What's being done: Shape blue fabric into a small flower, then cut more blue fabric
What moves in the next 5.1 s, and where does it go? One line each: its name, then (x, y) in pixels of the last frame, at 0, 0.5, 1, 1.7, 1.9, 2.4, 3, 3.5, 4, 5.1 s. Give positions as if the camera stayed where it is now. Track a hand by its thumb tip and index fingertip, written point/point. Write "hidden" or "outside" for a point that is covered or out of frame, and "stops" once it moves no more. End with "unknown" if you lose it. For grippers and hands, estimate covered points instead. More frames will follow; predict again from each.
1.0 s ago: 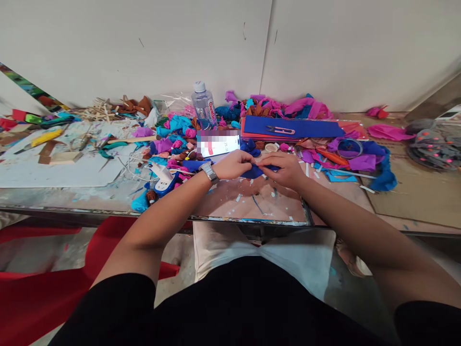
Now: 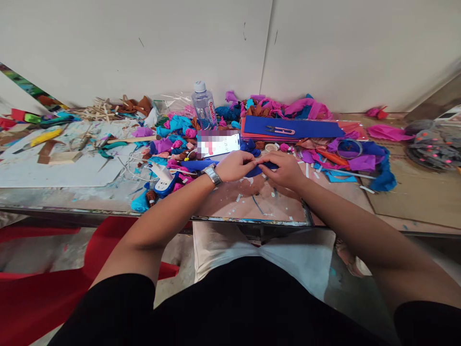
blue fabric strip: (254, 171) (254, 171) (257, 169) (259, 172) (259, 171) (260, 170) (259, 169) (259, 169) (260, 164) (258, 158)
left hand: (258, 163)/(253, 170) (257, 165)/(253, 170) (260, 162)/(255, 167) (259, 164)/(257, 167) (260, 164)/(257, 167) (258, 164)/(256, 165) (256, 164)/(256, 164) (257, 166)/(257, 166) (251, 164)/(253, 162) (237, 157)/(242, 154)
right hand: (260, 166)/(256, 165) (260, 167)/(257, 165) (260, 164)/(259, 164) (260, 164)/(260, 166) (261, 164)/(260, 167) (262, 164)/(260, 165) (262, 164)/(260, 164) (262, 165)/(260, 165) (267, 161)/(266, 161) (272, 157)/(271, 158)

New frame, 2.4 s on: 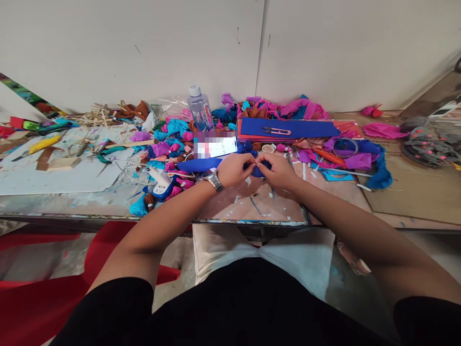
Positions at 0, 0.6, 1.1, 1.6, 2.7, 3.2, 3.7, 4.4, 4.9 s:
blue fabric strip: (256, 171) (256, 170) (256, 170) (256, 165) (255, 160) (256, 172) stops
left hand: (254, 165)/(253, 166) (253, 165)/(253, 165) (254, 167)/(254, 168) (248, 165)/(250, 163) (234, 158)/(239, 155) (253, 168)/(252, 170) (252, 168)/(252, 171) (253, 169)/(253, 173) (254, 169)/(251, 175)
right hand: (258, 165)/(256, 166) (258, 165)/(257, 165) (259, 166)/(257, 166) (263, 161)/(262, 162) (268, 157)/(268, 159) (258, 167)/(257, 168) (260, 167)/(259, 168) (257, 168)/(255, 168) (257, 167)/(254, 166)

